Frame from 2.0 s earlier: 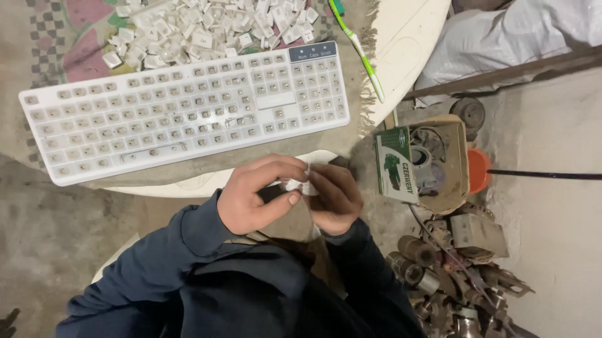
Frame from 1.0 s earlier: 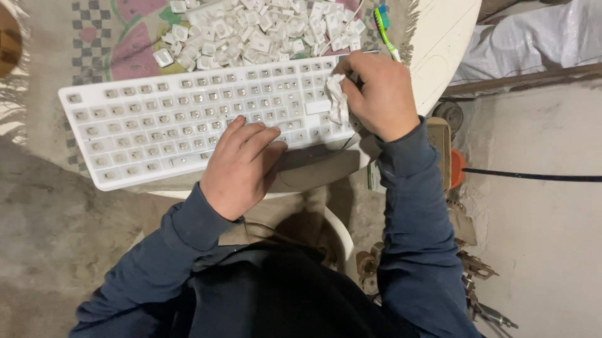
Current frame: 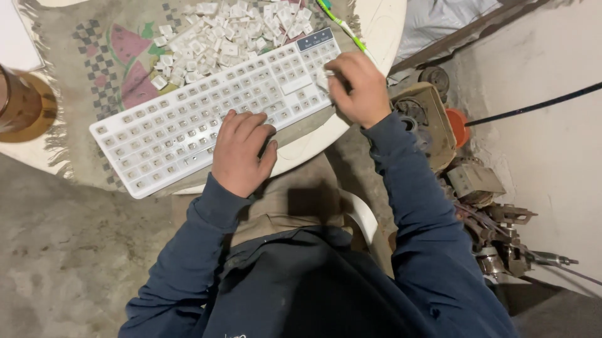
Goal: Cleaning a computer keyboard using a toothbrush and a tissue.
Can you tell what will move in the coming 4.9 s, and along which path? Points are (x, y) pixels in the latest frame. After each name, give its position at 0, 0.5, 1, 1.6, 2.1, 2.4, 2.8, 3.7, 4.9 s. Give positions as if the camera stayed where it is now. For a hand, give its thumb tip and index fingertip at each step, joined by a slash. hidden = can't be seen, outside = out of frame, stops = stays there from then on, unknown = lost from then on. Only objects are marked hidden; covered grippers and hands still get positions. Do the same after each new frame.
crumpled white tissue: (330, 77) (323, 74) (335, 66) (337, 79) (353, 70) (350, 78) (344, 80) (353, 85) (350, 85)
left hand: (272, 144)/(271, 131) (273, 143)/(272, 132) (273, 146)/(272, 134) (273, 150)/(273, 129) (276, 149)/(276, 130) (279, 148)/(279, 129) (280, 148)/(279, 129) (282, 149)/(281, 129) (286, 150)/(286, 132)
right hand: (335, 76)/(333, 63) (327, 78)/(326, 72) (342, 71)/(340, 61) (331, 84)/(335, 73) (353, 68)/(361, 63) (342, 80)/(350, 72) (342, 84)/(350, 74) (340, 78)/(349, 68) (334, 80)/(341, 68)

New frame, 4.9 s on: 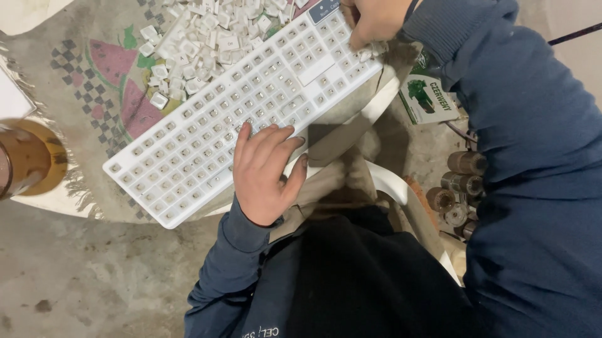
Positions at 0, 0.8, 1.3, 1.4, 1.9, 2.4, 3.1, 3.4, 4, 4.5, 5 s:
crumpled white tissue: (371, 51) (360, 38) (355, 34) (355, 35) (386, 56) (380, 52) (348, 10) (354, 24) (404, 48) (384, 72) (377, 65)
right hand: (350, 48)/(358, 31) (341, 32)/(346, 17) (333, 21)/(340, 15) (335, 22)/(342, 13) (372, 48)/(385, 31) (362, 45)/(371, 27) (349, 14)/(357, 2) (367, 28)/(361, 15) (403, 49)/(400, 39) (390, 84)/(381, 59) (381, 67)/(378, 52)

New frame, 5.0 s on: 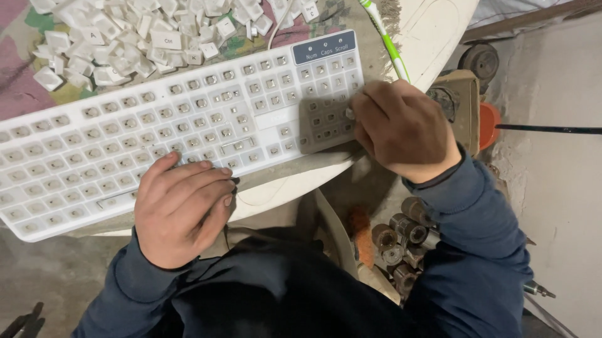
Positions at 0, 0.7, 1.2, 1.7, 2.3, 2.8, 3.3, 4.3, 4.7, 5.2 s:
crumpled white tissue: (351, 114) (357, 122) (362, 108) (362, 89) (355, 113) (299, 127) (301, 132) (297, 129) (303, 127) (293, 127)
left hand: (224, 191)/(229, 183) (231, 194)/(230, 186) (230, 193)/(231, 185) (228, 194)/(231, 184) (230, 196)/(233, 181) (237, 198)/(235, 185) stops
right hand: (355, 116)/(357, 99) (370, 122)/(358, 111) (361, 117)/(363, 103) (361, 95)/(360, 79) (346, 109)/(352, 100) (300, 127)/(306, 120) (317, 143)/(301, 131) (311, 127)/(294, 120) (309, 122)/(307, 116) (304, 124)/(309, 122)

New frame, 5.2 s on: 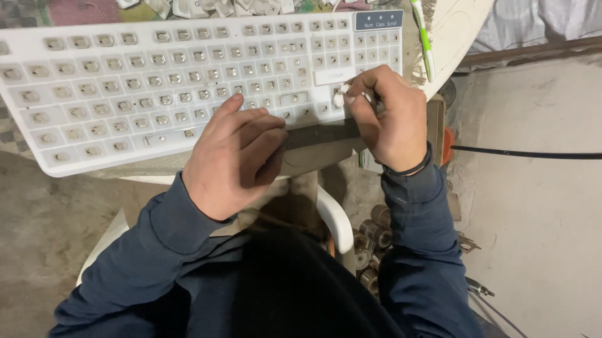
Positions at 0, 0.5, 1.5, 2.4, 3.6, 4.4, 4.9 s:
crumpled white tissue: (342, 95) (386, 90) (309, 99) (303, 63) (475, 66) (359, 56) (355, 44)
left hand: (273, 154)/(281, 137) (277, 157)/(283, 134) (279, 163)/(283, 142) (278, 157)/(280, 139) (286, 175)/(294, 155) (291, 176)/(302, 150) (288, 176)/(297, 151)
right hand: (353, 94)/(361, 92) (395, 94)/(402, 92) (328, 107)/(315, 94) (314, 63)/(313, 40) (473, 68)/(487, 49) (375, 60)/(374, 51) (369, 43)/(371, 35)

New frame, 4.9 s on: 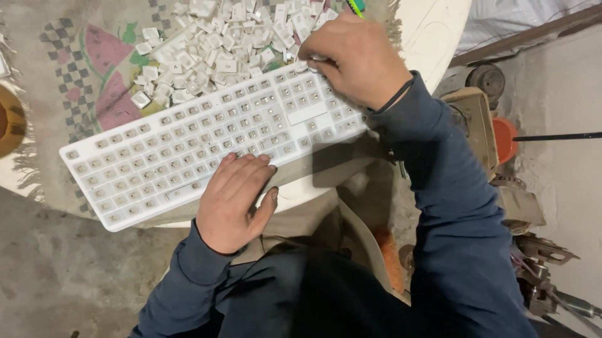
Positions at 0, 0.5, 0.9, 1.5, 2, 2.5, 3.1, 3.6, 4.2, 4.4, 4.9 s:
crumpled white tissue: (303, 65) (310, 63) (344, 44) (345, 45) (341, 54) (333, 54) (338, 62) (332, 63) (347, 83) (347, 84) (325, 94)
right hand: (316, 59)/(314, 53) (321, 57)/(318, 53) (358, 49)/(354, 41) (356, 54)/(354, 45) (358, 66)/(345, 58) (340, 84)/(322, 70) (356, 75)/(341, 69) (337, 80)/(325, 75) (364, 90)/(342, 81) (360, 106)/(340, 84) (340, 101)/(321, 86)

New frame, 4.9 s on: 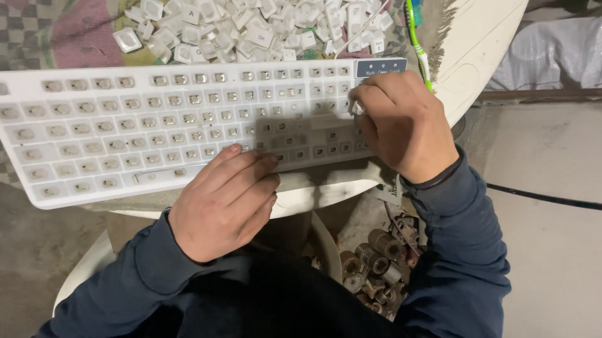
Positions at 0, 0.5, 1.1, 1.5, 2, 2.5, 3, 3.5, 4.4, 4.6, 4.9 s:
crumpled white tissue: (357, 105) (374, 95) (375, 92) (384, 94) (411, 126) (391, 128) (372, 129) (425, 137) (444, 164) (426, 166) (425, 147)
left hand: (268, 195)/(275, 179) (269, 194)/(275, 179) (271, 195)/(275, 179) (272, 198)/(276, 182) (275, 202)/(283, 186) (279, 204)/(286, 191) (284, 208)/(291, 194) (280, 208)/(287, 195) (296, 204)/(303, 194) (299, 201)/(305, 190) (305, 195)/(312, 183)
right hand: (368, 118)/(357, 96) (381, 114)/(374, 93) (381, 100)/(378, 77) (390, 96)/(393, 84) (419, 137)/(420, 113) (399, 132)/(398, 114) (389, 138)/(383, 118) (436, 147)/(435, 131) (460, 177)/(453, 162) (437, 181)/(426, 173) (413, 152)/(420, 141)

